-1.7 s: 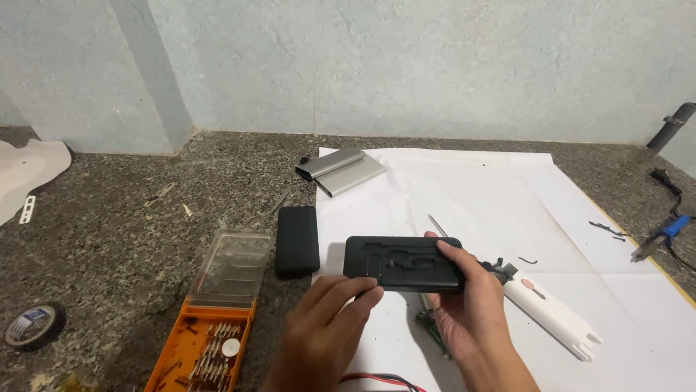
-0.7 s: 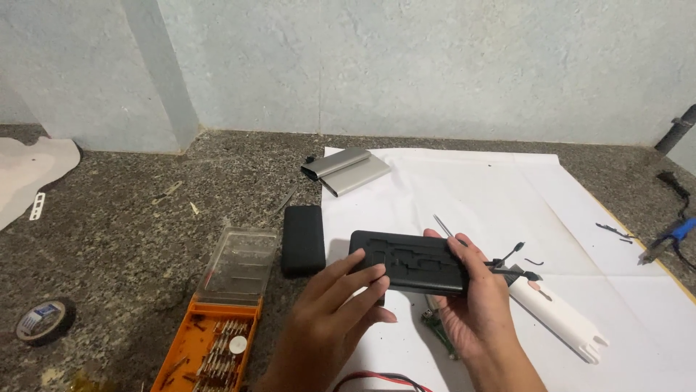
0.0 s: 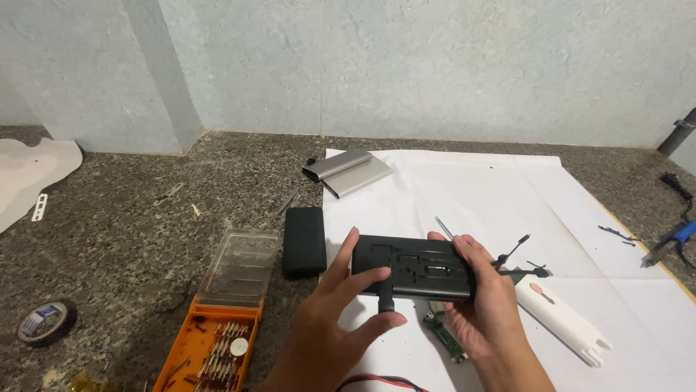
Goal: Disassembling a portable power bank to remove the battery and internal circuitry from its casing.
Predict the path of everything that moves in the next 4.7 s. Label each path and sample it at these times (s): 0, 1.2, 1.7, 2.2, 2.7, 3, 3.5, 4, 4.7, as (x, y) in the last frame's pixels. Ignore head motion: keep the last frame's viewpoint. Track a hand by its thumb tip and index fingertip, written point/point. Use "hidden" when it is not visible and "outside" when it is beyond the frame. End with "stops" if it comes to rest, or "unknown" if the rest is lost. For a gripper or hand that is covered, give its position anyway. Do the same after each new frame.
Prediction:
black power bank casing with built-in cables: (413, 268) (417, 300) (410, 301) (412, 300) (408, 299) (409, 299) (404, 296) (406, 282) (404, 281)
small black plastic stand piece: (385, 294) (401, 340) (403, 338) (406, 340) (406, 342) (407, 340) hidden hidden hidden
left hand: (399, 319)/(388, 276) (420, 367)/(385, 272) (423, 356)/(396, 285) (430, 352)/(412, 313) (437, 353)/(419, 332) (436, 349)/(422, 342) (415, 332)/(404, 313) (401, 313)/(383, 270) (381, 294)/(383, 280)
right hand: (456, 238)/(462, 241) (440, 253)/(448, 249) (436, 255)/(443, 249) (432, 257)/(443, 254) (432, 259)/(443, 254) (432, 258)/(443, 252) (431, 259)/(440, 253) (441, 250)/(451, 250) (440, 256)/(451, 257)

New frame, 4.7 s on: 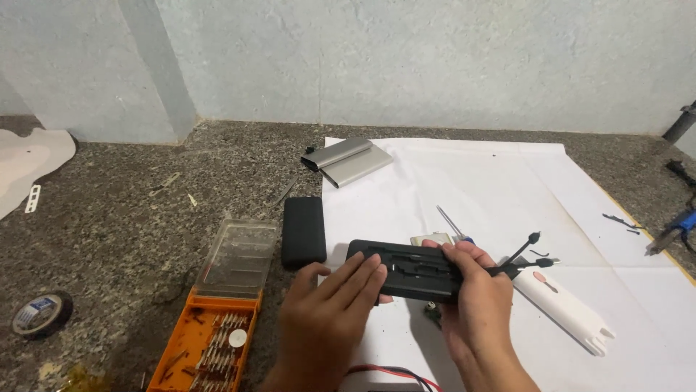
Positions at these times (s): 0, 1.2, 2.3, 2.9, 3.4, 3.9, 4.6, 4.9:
black power bank casing with built-in cables: (405, 271) (400, 272) (414, 257) (332, 242) (322, 222) (332, 236) (327, 231) (325, 234)
small black plastic stand piece: hidden (368, 292) (346, 249) hidden hidden hidden hidden hidden
left hand: (381, 285)/(383, 271) (382, 285)/(381, 270) (342, 256)/(358, 246) (319, 251)/(325, 243) (337, 256)/(317, 233) (348, 258)/(339, 248) stops
right hand: (442, 246)/(454, 247) (442, 247)/(457, 251) (408, 261)/(397, 238) (357, 310)/(348, 321) (365, 287)/(357, 272) (364, 294)/(381, 320) (365, 288)/(369, 327) (365, 288)/(374, 318)

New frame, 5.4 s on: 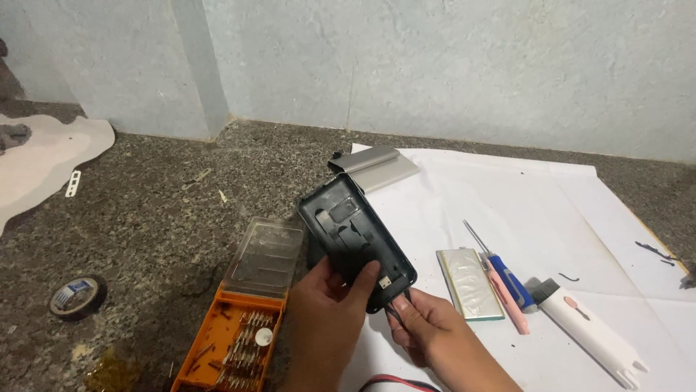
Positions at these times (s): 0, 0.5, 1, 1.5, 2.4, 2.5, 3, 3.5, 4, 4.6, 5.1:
black power bank casing with built-in cables: (357, 242) (356, 242) (356, 240) (363, 236) (378, 271) (379, 291) (377, 342) (372, 339) stops
left hand: (375, 266)/(368, 252) (376, 266)/(368, 254) (375, 265)/(369, 254) (390, 284)/(379, 261) (395, 292)/(406, 287) (404, 308)/(397, 312) (410, 352)/(405, 341) (404, 349)/(401, 334) (402, 342)/(393, 333) (401, 337)/(395, 330) (401, 336)/(397, 329)
right hand: (394, 298)/(399, 325) (394, 296)/(391, 324) (391, 296)/(397, 326) (390, 304)/(399, 320) (408, 299)/(431, 323) (413, 310)/(426, 335) (421, 333)/(448, 361) (431, 300)/(435, 354) (475, 267)/(471, 289) (446, 317)/(453, 294) (443, 303)/(452, 295)

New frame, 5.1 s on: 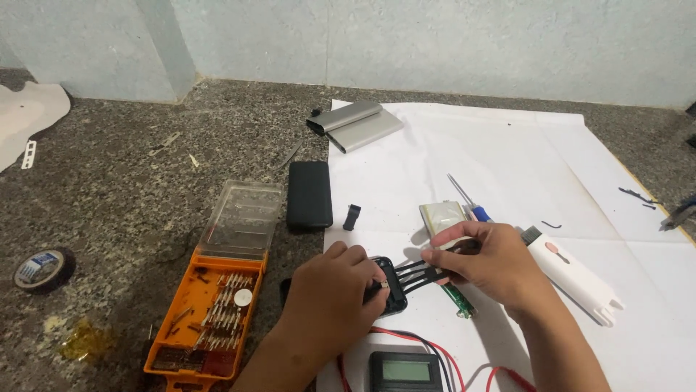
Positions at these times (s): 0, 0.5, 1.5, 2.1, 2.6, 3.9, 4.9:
left hand: (382, 290)/(378, 283) (383, 291)/(376, 286) (385, 290)/(376, 283) (386, 289)/(377, 282) (382, 282)/(374, 278) (379, 281)/(339, 231) (309, 253)/(321, 235)
right hand: (424, 255)/(434, 248) (440, 231)/(443, 236) (434, 265)/(437, 225) (433, 251)/(435, 230) (426, 232)/(438, 223) (478, 216)/(479, 226) (437, 286)/(443, 272)

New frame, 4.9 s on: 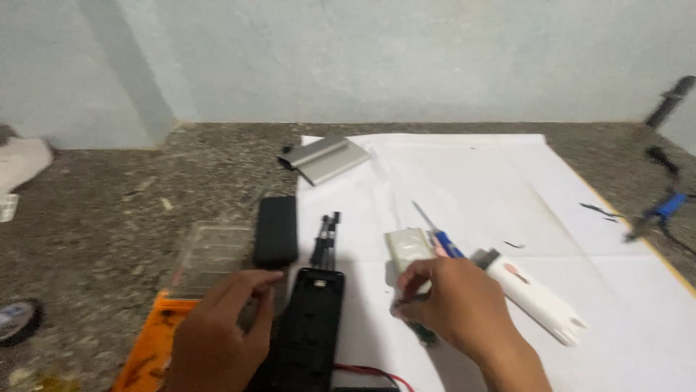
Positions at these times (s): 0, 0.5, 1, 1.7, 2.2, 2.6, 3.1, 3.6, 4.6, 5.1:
black power bank casing with built-in cables: (309, 329) (332, 334) (334, 334) (302, 316) (287, 326) (287, 326) (287, 326) (287, 326) (298, 310) (318, 324)
white cleaning tool with gray tip and pink slider: (531, 297) (531, 297) (531, 297) (531, 297) (531, 297) (531, 297) (536, 288) (547, 290) (565, 295) (565, 295)
small metal USB connector: hidden hidden hidden hidden hidden hidden hidden hidden (364, 263) (348, 276)
left hand: (267, 293)/(278, 274) (327, 352)/(320, 308) (153, 291)/(163, 276) outside/(10, 270) outside (80, 311)/(107, 279) (110, 296)/(139, 287) (102, 292)/(134, 288) (330, 322)/(300, 267) (326, 308)/(291, 262)
right hand: (398, 316)/(403, 302) (400, 309)/(390, 294) (389, 294)/(389, 267) (360, 306)/(343, 278) (361, 290)/(348, 271) (469, 248)/(501, 229) (518, 278)/(534, 253) (497, 291)/(492, 262) (371, 276)/(369, 251) (352, 285)/(350, 263)

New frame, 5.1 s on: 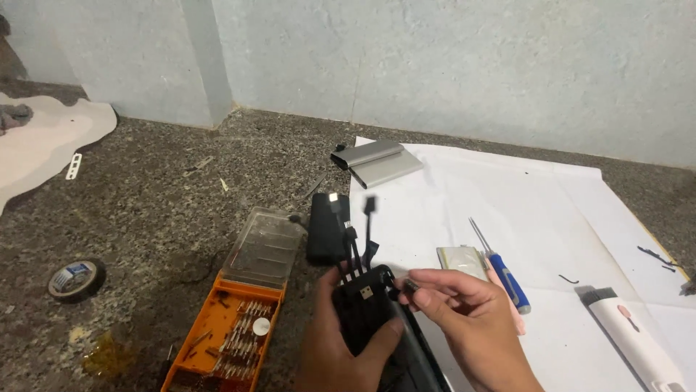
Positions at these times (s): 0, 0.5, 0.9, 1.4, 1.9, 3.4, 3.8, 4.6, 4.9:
small metal USB connector: (409, 287) (410, 302) (411, 297) (404, 302) (384, 301) (390, 300) (375, 302) (392, 293) (392, 294)
left hand: (396, 318)/(355, 264) (366, 280)/(376, 283) (349, 271)/(360, 274) (341, 268)/(358, 265) (339, 269)/(361, 279) (351, 275)/(359, 272) stops
right hand: (414, 298)/(411, 275) (418, 310)/(409, 293) (415, 313)/(405, 284) (413, 311)/(402, 294) (385, 318)/(387, 302) (399, 308)/(394, 290) (386, 307)/(377, 287) (400, 303)/(390, 289) (402, 305)/(387, 283)

